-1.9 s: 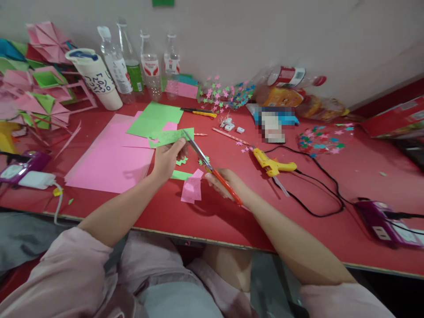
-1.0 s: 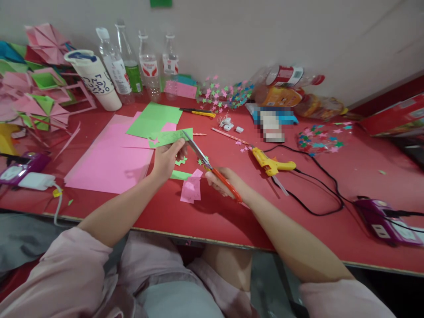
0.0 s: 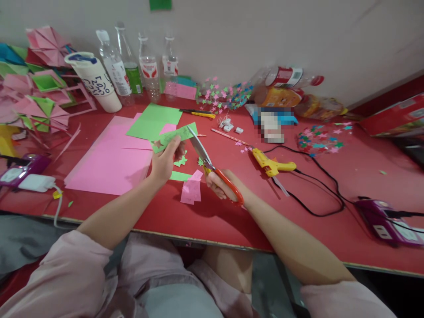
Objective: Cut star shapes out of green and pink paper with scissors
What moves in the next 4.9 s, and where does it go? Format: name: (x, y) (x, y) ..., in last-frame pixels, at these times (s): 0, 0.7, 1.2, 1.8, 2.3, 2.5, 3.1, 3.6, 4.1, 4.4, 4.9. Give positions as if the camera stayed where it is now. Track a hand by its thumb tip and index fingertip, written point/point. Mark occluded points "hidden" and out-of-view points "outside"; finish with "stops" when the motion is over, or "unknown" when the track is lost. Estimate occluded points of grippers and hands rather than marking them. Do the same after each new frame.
green paper strip with star cutout: (176, 136) (170, 140) (170, 139) (169, 139) (176, 133) (181, 133) (187, 136) stops
left hand: (178, 135)/(183, 145) (180, 138)/(184, 151) (179, 138)/(182, 152) (179, 138)/(182, 151) (174, 131)/(173, 135) (181, 134)/(181, 140) (186, 141)/(186, 143) (187, 141)/(187, 145) (185, 139)/(184, 145) (183, 138)/(180, 145) (188, 143)/(199, 152)
right hand: (206, 171)/(212, 185) (203, 178)/(213, 186) (201, 178)/(212, 187) (200, 177)/(213, 186) (206, 170)/(216, 180) (210, 166)/(215, 181) (207, 169)/(210, 186) stops

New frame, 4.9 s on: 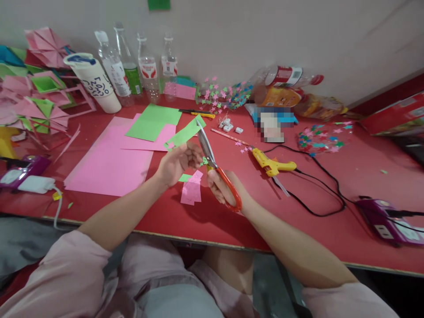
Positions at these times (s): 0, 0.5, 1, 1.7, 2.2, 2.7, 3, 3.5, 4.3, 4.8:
green paper strip with star cutout: (185, 133) (173, 135) (168, 127) (168, 120) (169, 119) stops
left hand: (188, 143)/(198, 152) (182, 133)/(186, 143) (179, 132)/(177, 138) (179, 134)/(178, 139) (178, 134)/(175, 141) stops
right hand: (206, 168)/(213, 185) (200, 172)/(213, 186) (199, 175)/(212, 188) (201, 174)/(211, 187) (204, 171)/(215, 185) (203, 172)/(214, 186) (201, 173)/(212, 187) (200, 173)/(212, 187) (199, 173)/(213, 186) (202, 171)/(212, 186)

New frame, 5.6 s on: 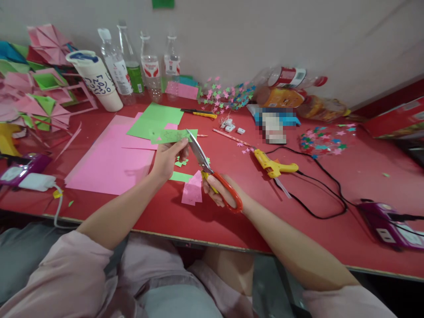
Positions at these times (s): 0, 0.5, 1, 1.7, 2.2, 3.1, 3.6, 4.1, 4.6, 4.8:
green paper strip with star cutout: (174, 136) (174, 137) (174, 137) (175, 137) (170, 130) (185, 114) (189, 118) (192, 119) (194, 122) (196, 122)
left hand: (187, 138)/(187, 150) (189, 138)/(187, 150) (189, 138)/(188, 150) (189, 138)/(187, 151) (182, 138)/(177, 150) (181, 134)/(179, 140) stops

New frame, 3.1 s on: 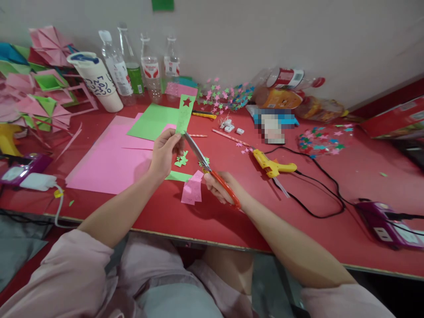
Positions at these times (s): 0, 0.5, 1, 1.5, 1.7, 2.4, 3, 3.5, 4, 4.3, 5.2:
green paper strip with star cutout: (185, 115) (189, 118) (191, 120) (194, 122) (195, 123) (195, 124) (194, 124) (183, 116) stops

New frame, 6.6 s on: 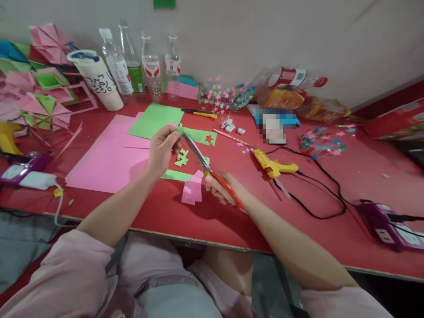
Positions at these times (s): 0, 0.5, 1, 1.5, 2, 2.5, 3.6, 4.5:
green paper strip with star cutout: (199, 136) (200, 140) (200, 140) (200, 141) (200, 140) (200, 141) (201, 133) (202, 124)

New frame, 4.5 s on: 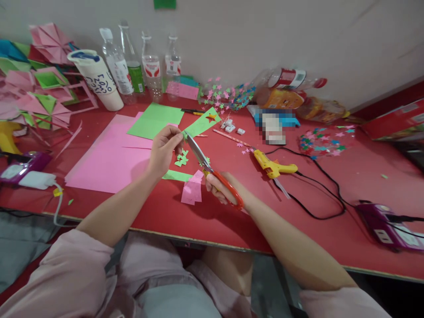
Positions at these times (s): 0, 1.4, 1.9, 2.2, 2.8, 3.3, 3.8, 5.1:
green paper strip with star cutout: (202, 125) (202, 126) (202, 127) (202, 130) (201, 141) (186, 129) stops

